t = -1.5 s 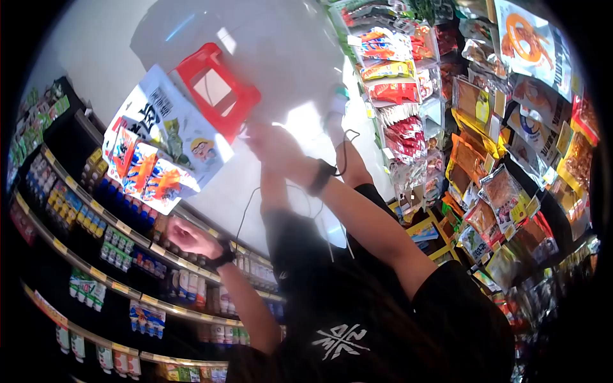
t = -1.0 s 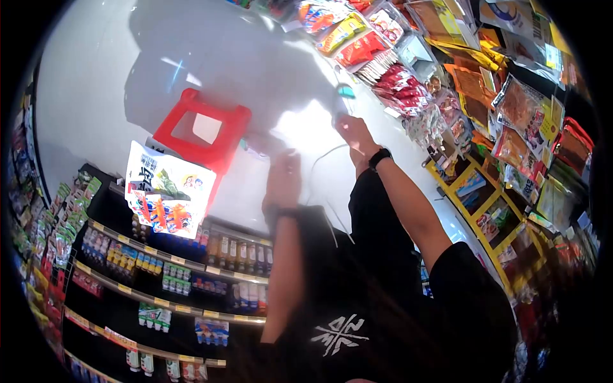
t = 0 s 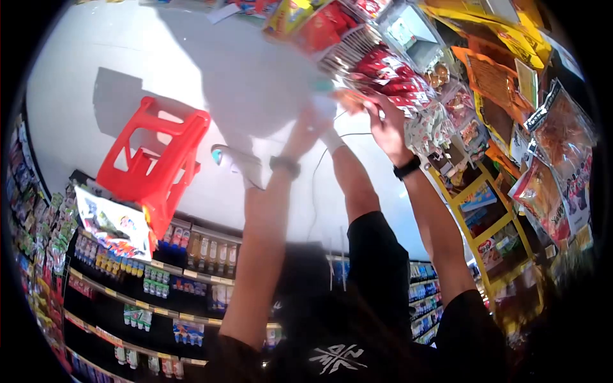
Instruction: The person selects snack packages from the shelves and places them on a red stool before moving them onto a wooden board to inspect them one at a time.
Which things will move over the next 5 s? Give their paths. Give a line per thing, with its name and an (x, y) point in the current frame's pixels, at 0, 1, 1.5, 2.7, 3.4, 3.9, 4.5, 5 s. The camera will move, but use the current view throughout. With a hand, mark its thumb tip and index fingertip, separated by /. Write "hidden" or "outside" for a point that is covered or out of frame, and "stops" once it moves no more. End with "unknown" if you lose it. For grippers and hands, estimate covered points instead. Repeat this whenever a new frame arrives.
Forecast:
red and clear snack packet: (352, 100) (102, 239) (103, 232) hidden (104, 232) (104, 232) hidden hidden
red and clear snack packet: hidden hidden hidden (380, 101) (314, 187) (132, 267) (105, 240) (105, 240)
left hand: (328, 120)/(324, 103) (106, 263)/(101, 259) (107, 254)/(104, 252) (344, 144)/(341, 133) (285, 183)/(291, 169) (138, 284)/(135, 281) (115, 266)/(111, 270) (260, 220)/(253, 210)
right hand: (369, 103)/(369, 100) (89, 246)/(85, 235) (92, 239)/(89, 225) (371, 117)/(383, 103) (314, 185)/(306, 178) (122, 271)/(115, 258) (106, 250)/(97, 240) (279, 186)/(282, 173)

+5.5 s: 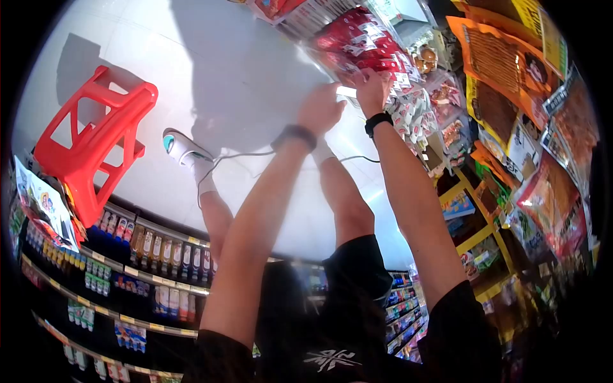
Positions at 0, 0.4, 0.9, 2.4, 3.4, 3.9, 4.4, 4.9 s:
red and clear snack packet: (369, 75) (324, 115) (88, 207) (42, 222) stops
red and clear snack packet: hidden hidden hidden hidden (371, 89) (218, 188) (42, 251) (34, 216)
left hand: (342, 99)/(336, 83) (298, 111)/(305, 107) (85, 257)/(85, 243) (94, 229)/(90, 228) (346, 117)/(336, 106) (199, 176)/(203, 149) (52, 286)/(50, 274) (40, 245)/(45, 242)
right hand: (358, 76)/(366, 64) (340, 118)/(332, 113) (83, 224)/(86, 218) (219, 182)/(223, 159) (394, 106)/(394, 102) (188, 219)/(185, 213) unknown

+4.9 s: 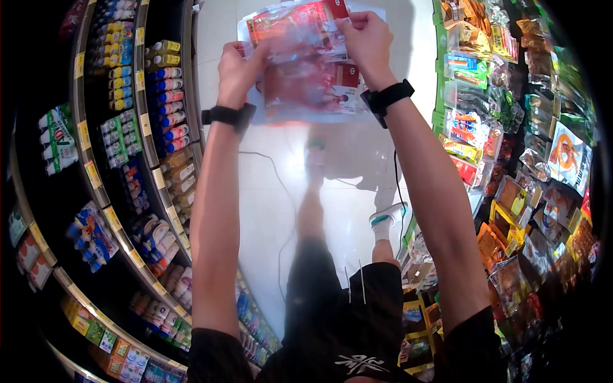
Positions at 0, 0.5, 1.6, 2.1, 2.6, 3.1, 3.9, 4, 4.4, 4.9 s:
red and clear snack packet: (297, 29) (302, 36) (310, 42) (310, 42) (310, 42) (310, 42) (310, 42) (310, 42) hidden hidden
red and clear snack packet: hidden hidden hidden hidden hidden (446, 207) (418, 198) (407, 169) (316, 38) (306, 37)
left hand: (264, 43)/(246, 47) (253, 40)/(245, 43) (279, 103)/(268, 101) (408, 232)/(406, 224) (435, 224)/(436, 218) (440, 214)/(439, 208) (393, 193)/(390, 193) (386, 172)/(385, 171) (259, 48)/(250, 43) (263, 50)/(251, 50)
right hand: (341, 20)/(350, 22) (344, 24)/(353, 28) (381, 92)/(395, 84) (428, 226)/(429, 224) (447, 241)/(449, 237) (447, 210)/(448, 207) (447, 217)/(444, 209) (436, 193)/(434, 181) (358, 46)/(373, 30) (351, 47)/(366, 36)

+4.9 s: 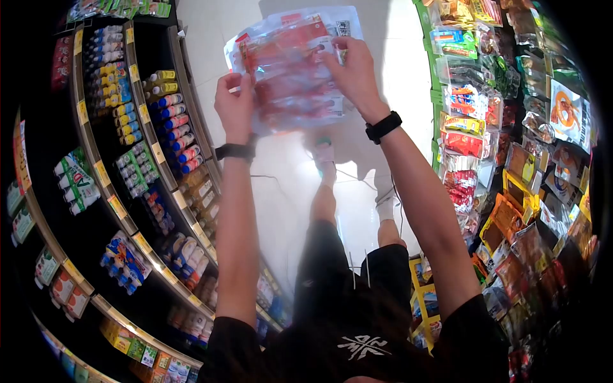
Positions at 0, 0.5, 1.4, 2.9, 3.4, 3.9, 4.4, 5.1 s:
red and clear snack packet: (285, 52) (289, 49) (316, 67) stops
left hand: (248, 74)/(239, 76) (248, 65)/(237, 69) (410, 194)/(404, 185) (496, 296)/(499, 288) (499, 309)/(505, 305) (496, 302)/(500, 292) stops
right hand: (325, 55)/(337, 41) (336, 57)/(342, 49) (418, 202)/(417, 199) (462, 267)/(460, 266) (460, 264)/(456, 262) (444, 262)/(439, 261) (440, 265)/(435, 262) (437, 261)/(434, 259)

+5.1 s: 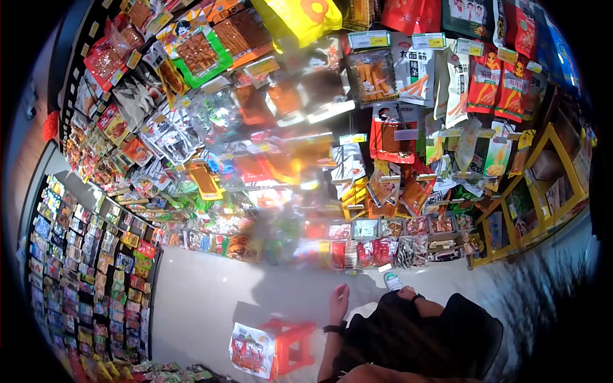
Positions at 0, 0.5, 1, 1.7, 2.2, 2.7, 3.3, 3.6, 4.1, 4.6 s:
black and white snack packet with cartoon face: (323, 84) (323, 84) (323, 84) (323, 84) (323, 84) (323, 84) (320, 83) (316, 84) (305, 96) (325, 189)
left hand: (348, 288)/(345, 284) (323, 211)/(322, 203) (313, 32)/(293, 39) (309, 13)/(298, 17) (314, 62)/(292, 67) (331, 134)/(326, 137) (304, 119)/(297, 114) (308, 114)/(294, 108) (303, 132)/(297, 117) (331, 226)/(327, 223)
right hand: (396, 293)/(398, 294) (364, 187)/(361, 185) (330, 36)/(324, 43) (364, 74)/(357, 68) (395, 119)/(392, 110) (380, 121)/(377, 114) (343, 98)/(349, 87) (333, 97)/(334, 96) (333, 114)/(335, 115) (355, 222)/(355, 220)

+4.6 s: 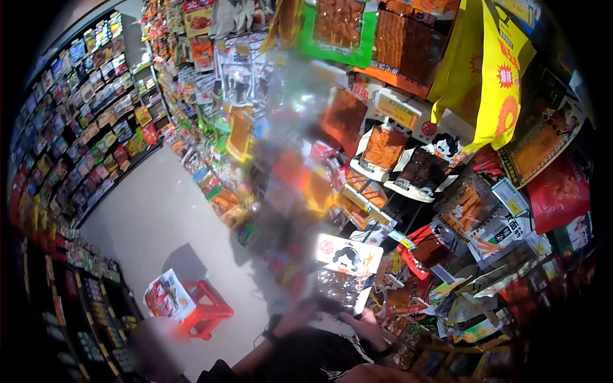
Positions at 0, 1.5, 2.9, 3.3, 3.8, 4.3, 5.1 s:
black and white snack packet with cartoon face: (343, 275) (172, 332) (154, 303) (158, 304) stops
left hand: (320, 307)/(318, 297) (180, 352)/(180, 351) (154, 317)/(152, 319) (162, 322)/(160, 324) (161, 322)/(161, 326) (190, 338)/(184, 339) (242, 330)/(240, 329)
right hand: (340, 316)/(341, 311) (192, 344)/(198, 344) (172, 310)/(170, 301) (176, 309)/(172, 301) (177, 308)/(178, 302) (198, 311)/(197, 305) (264, 332)/(264, 332)

